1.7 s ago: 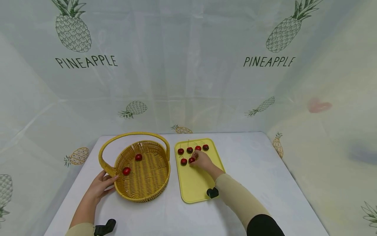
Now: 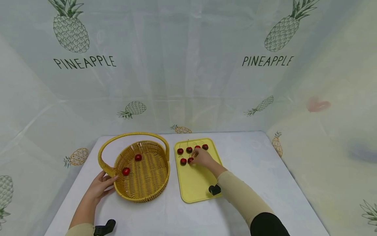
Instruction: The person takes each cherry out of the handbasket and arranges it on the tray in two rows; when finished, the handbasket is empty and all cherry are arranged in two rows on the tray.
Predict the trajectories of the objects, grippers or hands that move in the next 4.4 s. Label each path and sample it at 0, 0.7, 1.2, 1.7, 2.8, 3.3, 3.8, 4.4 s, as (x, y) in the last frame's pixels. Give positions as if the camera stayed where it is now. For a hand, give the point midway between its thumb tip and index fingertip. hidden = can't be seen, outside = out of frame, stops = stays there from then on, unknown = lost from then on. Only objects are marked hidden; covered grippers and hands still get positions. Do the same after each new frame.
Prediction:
right hand: (191, 161) (176, 167) (163, 173) (146, 176) (129, 172) (124, 176) (122, 179) (125, 180)

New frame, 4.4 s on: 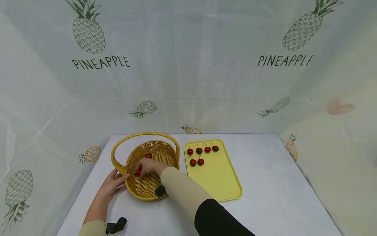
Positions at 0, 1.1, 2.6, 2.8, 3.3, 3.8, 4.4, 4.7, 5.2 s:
bright red cherry: (138, 172) (148, 175) (176, 176) (182, 175) (196, 172) (207, 170) (213, 167) (214, 165) (215, 163)
right hand: (136, 179) (146, 178) (174, 182) (179, 181) (194, 177) (206, 174) (212, 171) (214, 170) (216, 167)

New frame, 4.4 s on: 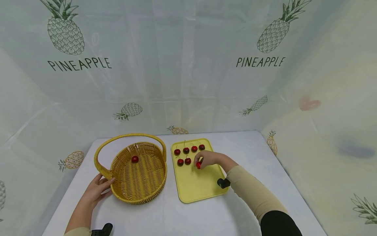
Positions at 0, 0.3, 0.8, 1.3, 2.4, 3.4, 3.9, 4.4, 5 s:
right hand: (199, 169) (200, 168) (202, 165) (201, 163) (198, 162) (197, 161) (197, 161) (186, 164) (164, 173)

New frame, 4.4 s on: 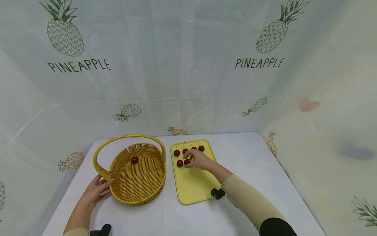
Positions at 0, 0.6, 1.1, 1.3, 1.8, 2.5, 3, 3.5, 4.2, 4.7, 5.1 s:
dark red cherry: (134, 160) (134, 160) (134, 160) (134, 160) (134, 160) (134, 160) (135, 160) (134, 160) (135, 161) (136, 167) (142, 170)
right hand: (185, 165) (163, 175) (146, 177) (140, 175) (134, 170) (132, 166) (131, 166) (130, 168) (132, 167) (133, 172) (140, 175)

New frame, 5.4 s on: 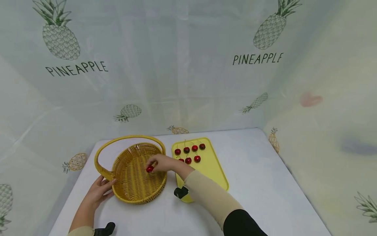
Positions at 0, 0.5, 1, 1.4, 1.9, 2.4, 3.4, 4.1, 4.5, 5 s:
dark red cherry: (150, 169) (163, 169) (176, 167) (186, 164) (194, 162) (201, 157) (206, 157) stops
right hand: (147, 174) (162, 175) (174, 172) (185, 168) (193, 165) (201, 159) (206, 159) stops

